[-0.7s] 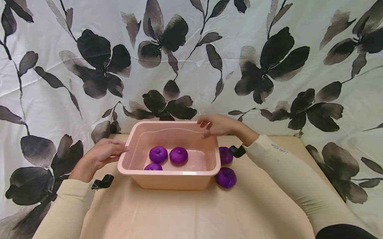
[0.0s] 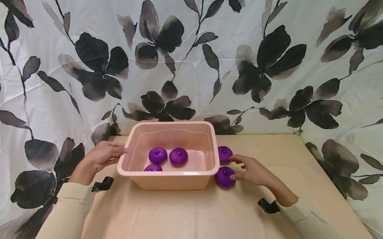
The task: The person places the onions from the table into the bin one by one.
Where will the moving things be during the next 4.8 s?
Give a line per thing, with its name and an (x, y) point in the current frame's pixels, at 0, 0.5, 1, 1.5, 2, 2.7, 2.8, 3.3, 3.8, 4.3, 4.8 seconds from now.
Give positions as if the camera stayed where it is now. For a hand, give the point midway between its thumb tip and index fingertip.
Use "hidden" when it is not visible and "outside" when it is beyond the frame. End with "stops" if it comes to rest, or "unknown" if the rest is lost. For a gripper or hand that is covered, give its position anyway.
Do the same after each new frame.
purple onion: (225, 177) (225, 177) (225, 177) (227, 176) (231, 174) (233, 175) (233, 174) (232, 172) (225, 168) (215, 164) (203, 157)
right hand: (234, 168) (227, 178) (228, 179) (231, 178) (234, 176) (237, 177) (237, 177) (235, 174) (229, 169) (218, 167) (206, 159)

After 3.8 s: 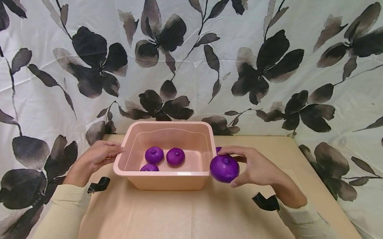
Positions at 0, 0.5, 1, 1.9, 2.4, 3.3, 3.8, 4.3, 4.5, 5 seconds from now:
purple onion: (224, 169) (214, 164) (202, 158) (186, 147) (175, 146) (166, 154) (167, 159) (167, 164) stops
right hand: (227, 170) (217, 168) (205, 159) (189, 150) (178, 148) (172, 158) (173, 159) (172, 166) stops

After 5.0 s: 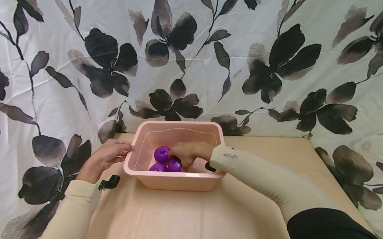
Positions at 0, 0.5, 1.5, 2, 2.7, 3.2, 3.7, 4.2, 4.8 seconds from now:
purple onion: (231, 157) (231, 157) (231, 157) (234, 156) (235, 157) (237, 155) (238, 153) (240, 151) (240, 150)
right hand: (181, 169) (175, 154) (236, 140) (234, 155) (236, 155) (240, 153) (241, 150) (242, 149) (243, 148)

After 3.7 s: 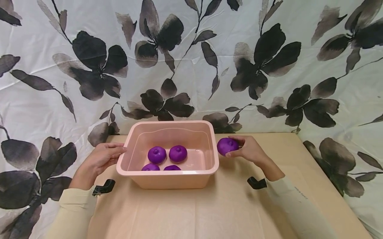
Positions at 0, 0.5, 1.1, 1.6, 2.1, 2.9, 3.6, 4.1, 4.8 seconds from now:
purple onion: (227, 147) (229, 145) (229, 143) (229, 142) (225, 138) (205, 136) (197, 140) (196, 140) (194, 147)
right hand: (231, 146) (232, 144) (233, 142) (232, 140) (228, 137) (208, 136) (200, 141) (198, 141) (196, 150)

